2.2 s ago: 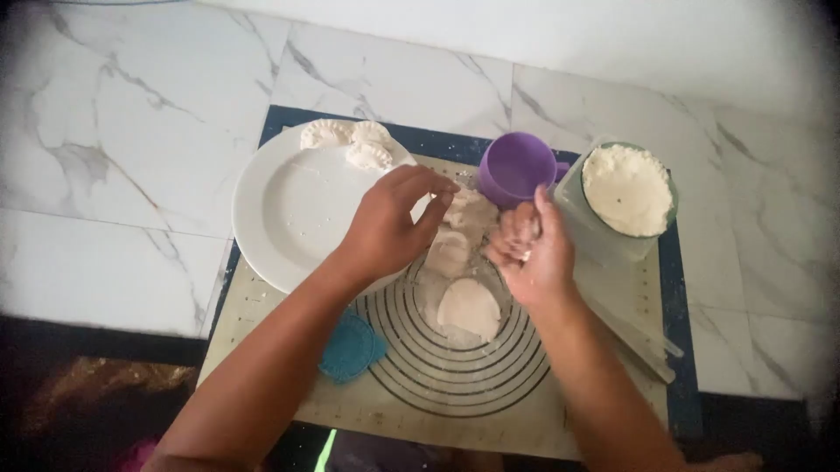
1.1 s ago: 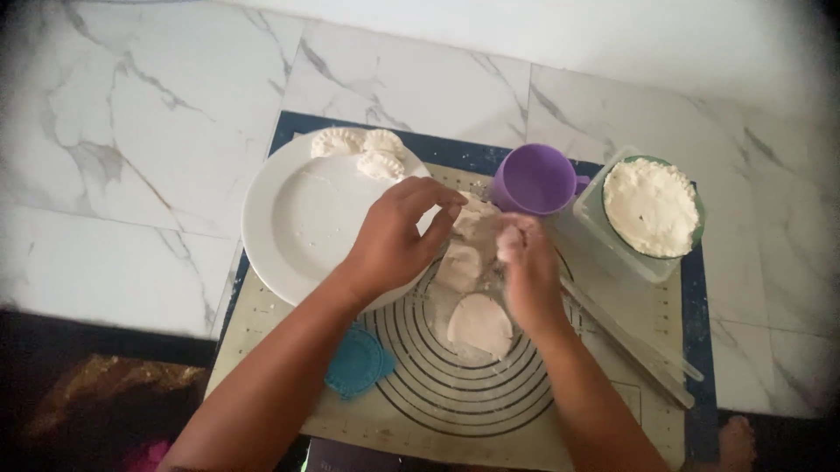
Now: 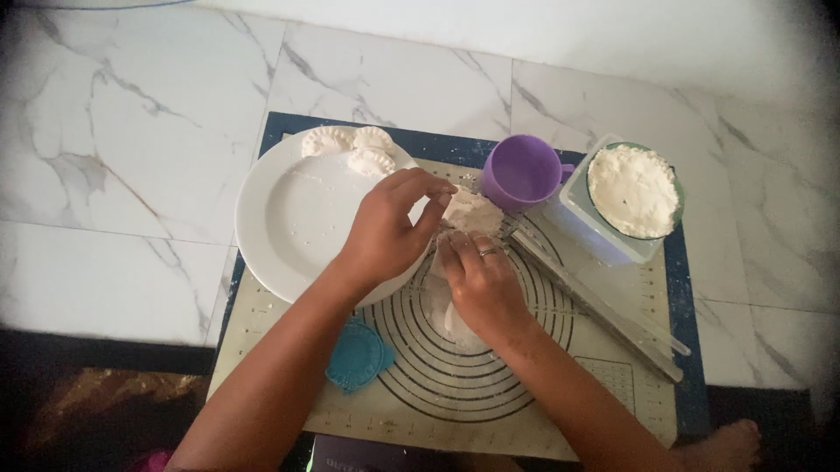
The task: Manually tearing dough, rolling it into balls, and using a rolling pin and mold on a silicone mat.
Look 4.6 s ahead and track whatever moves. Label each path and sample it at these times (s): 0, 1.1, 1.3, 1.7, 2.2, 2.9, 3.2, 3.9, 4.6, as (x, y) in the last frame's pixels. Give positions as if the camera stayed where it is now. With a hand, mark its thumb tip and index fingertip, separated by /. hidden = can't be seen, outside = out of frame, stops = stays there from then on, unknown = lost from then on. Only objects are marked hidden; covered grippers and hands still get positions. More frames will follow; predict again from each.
metal rolling pin: (597, 305) (597, 305) (597, 305) (597, 305) (587, 297) (585, 285) (588, 273) (605, 280) (547, 298)
left hand: (445, 193)/(449, 190) (441, 192)/(449, 190) (440, 194)/(448, 191) (447, 191)/(453, 188) (450, 196)/(458, 192) (482, 267)/(495, 221) (492, 239)/(496, 221) (474, 249)/(486, 235) (475, 286)/(505, 229)
right hand: (443, 255)/(441, 242) (444, 235)/(461, 241) (446, 238)/(463, 244) (547, 266)/(575, 243) (566, 298)/(572, 272) (573, 287)/(562, 280) (566, 268)/(555, 269) (599, 291)/(588, 273) (526, 300)/(520, 290)

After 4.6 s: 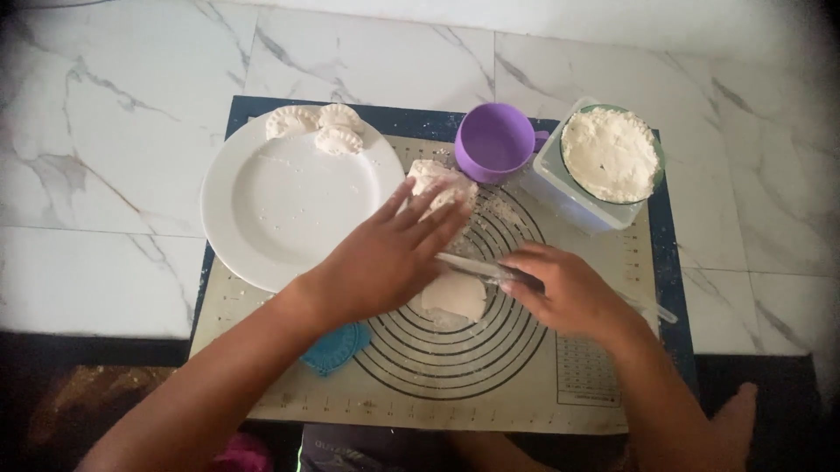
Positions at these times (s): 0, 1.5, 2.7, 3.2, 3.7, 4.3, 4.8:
metal rolling pin: (514, 277) (528, 313) (577, 285) stops
blue dumpling mold: (335, 344) (335, 344) (330, 341) (366, 290) (423, 195) (413, 187) (414, 189)
left hand: (445, 268)/(472, 207) (444, 354)/(474, 296) (297, 347)/(295, 330) (341, 287)/(345, 256) (393, 191)/(400, 163) (385, 184)/(390, 155) (385, 186)/(389, 158)
right hand: (503, 280)/(498, 270) (485, 307)/(475, 270) (545, 270)/(551, 244) (463, 300)/(469, 257) (420, 300)/(455, 265) (438, 310)/(445, 272) (444, 320)/(454, 265)

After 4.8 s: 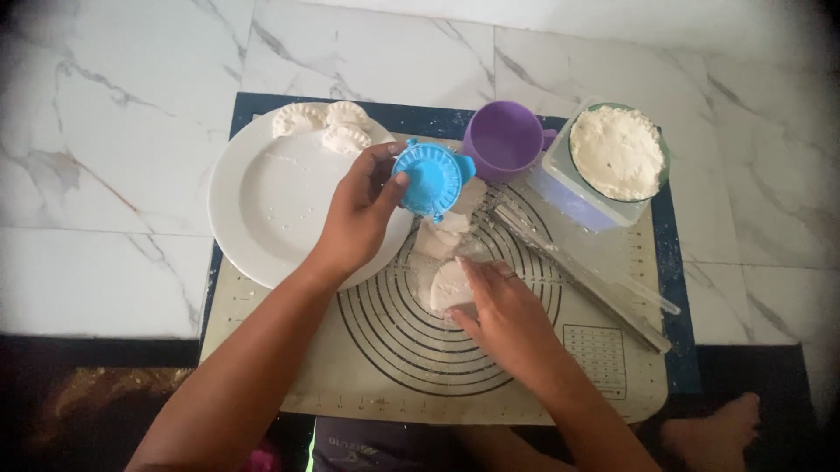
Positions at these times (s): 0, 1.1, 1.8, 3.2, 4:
metal rolling pin: (583, 278) (583, 278) (583, 278) (536, 282) (554, 311)
blue dumpling mold: (429, 180) (431, 177) (407, 156) hidden (367, 334)
flattened dough round: (453, 288) (479, 291) (484, 286) (508, 301) (508, 301)
left hand: (400, 176)/(402, 149) (406, 175)/(405, 146) (386, 159)/(378, 132) (424, 309)/(444, 269) (477, 363)/(488, 293)
right hand: (454, 312)/(464, 257) (500, 280)/(493, 261) (498, 312)/(491, 298) (541, 299)/(532, 271) (523, 319)/(518, 281)

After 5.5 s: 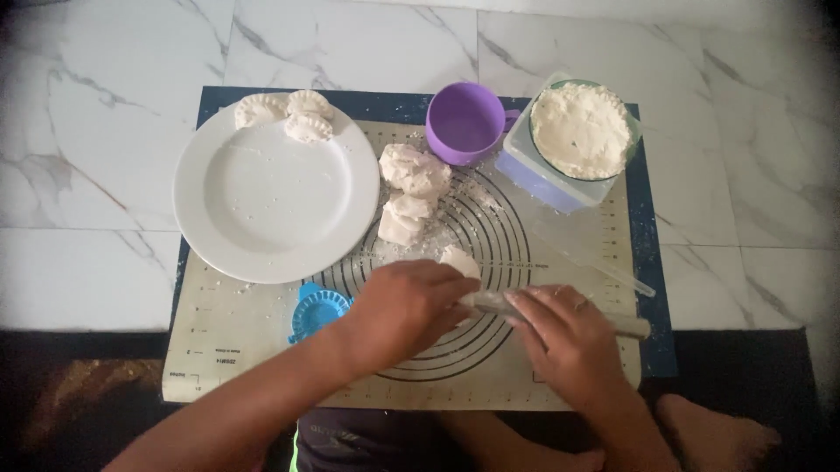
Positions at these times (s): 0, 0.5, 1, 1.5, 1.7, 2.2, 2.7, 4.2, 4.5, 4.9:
metal rolling pin: (541, 312) (547, 300) (575, 279) (538, 289) (512, 293) (511, 298) (563, 311) (547, 266) (632, 288) (599, 288)
flattened dough round: (459, 273) (464, 281) (468, 286) (463, 302) stops
left hand: (460, 312)/(475, 284) (463, 268)/(443, 281) (457, 274)/(473, 252) (508, 285)/(498, 214) (503, 278)/(507, 243) (500, 246)/(504, 259) (497, 266)/(528, 243) (481, 243)/(491, 217) (480, 235)/(476, 233) (489, 257)/(475, 248)
right hand: (516, 315)/(515, 294) (515, 308)/(509, 284) (576, 305)/(565, 282) (549, 273)/(533, 263) (525, 281)/(518, 270) (520, 285)/(523, 284) (552, 272)/(536, 278) (579, 324)/(596, 299) (603, 287)/(597, 270) (572, 287)/(570, 271)

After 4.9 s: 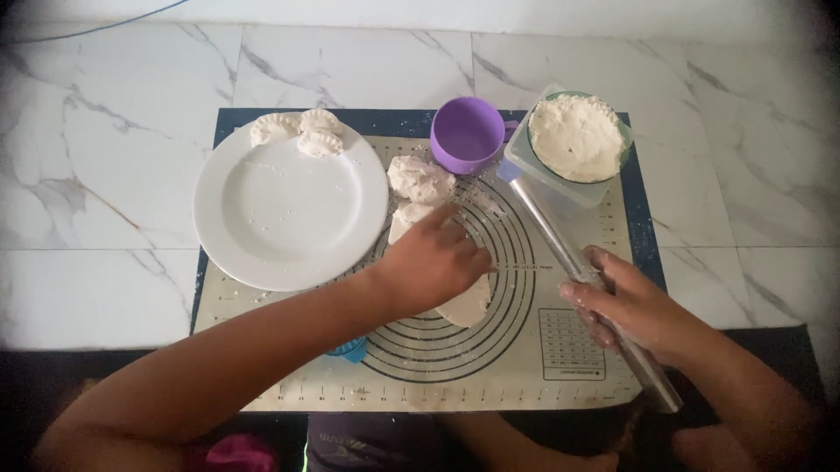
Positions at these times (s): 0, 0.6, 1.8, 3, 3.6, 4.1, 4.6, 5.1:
metal rolling pin: (592, 288) (547, 293) (561, 253) (385, 223) (361, 167) (464, 245) (712, 245) (622, 255)
left hand: (486, 264)/(473, 256) (486, 231)/(519, 236) (471, 301)/(442, 314) (308, 199)/(315, 207) (279, 142)/(276, 126) (394, 184)/(411, 170) (427, 199)/(444, 187) (420, 249)/(441, 209)
right hand: (568, 290)/(565, 276) (529, 296)/(521, 299) (522, 225)/(546, 245) (509, 281)/(505, 284) (512, 234)/(502, 222) (509, 275)/(494, 264) (699, 304)/(693, 296) (622, 302)/(640, 291)

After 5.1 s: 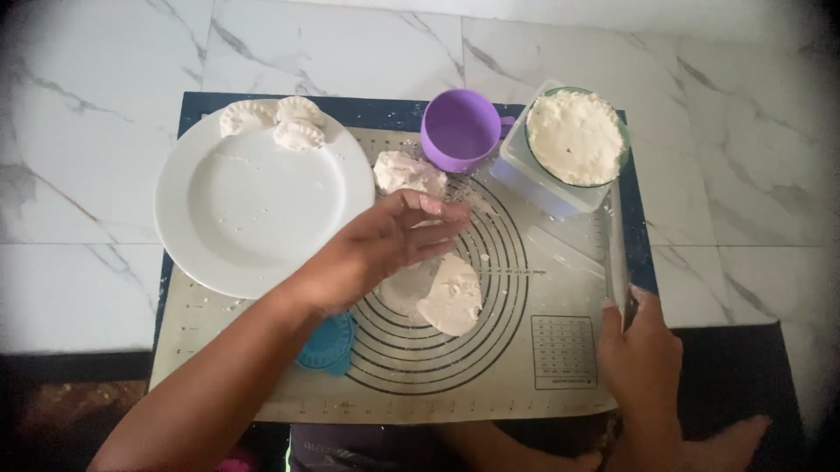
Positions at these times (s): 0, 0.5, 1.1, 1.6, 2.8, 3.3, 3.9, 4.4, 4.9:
metal rolling pin: (617, 262) (610, 275) (598, 275) stops
flattened dough round: (451, 295) (451, 295) (451, 295) (439, 297) (452, 284) (443, 282) (439, 268) (425, 257) (439, 278)
left hand: (412, 259)/(436, 216) (417, 230)/(426, 208) (375, 227)/(398, 182) (380, 206)/(387, 184) (386, 203)/(398, 189) (397, 215)/(408, 203) stops
right hand: (614, 309)/(631, 296) (599, 306)/(628, 283) (387, 231)/(389, 208) (440, 300)/(444, 266) (443, 274)/(454, 245) (410, 302)/(431, 258) (423, 280)/(439, 256) (402, 253)/(423, 220) (422, 273)/(419, 260)

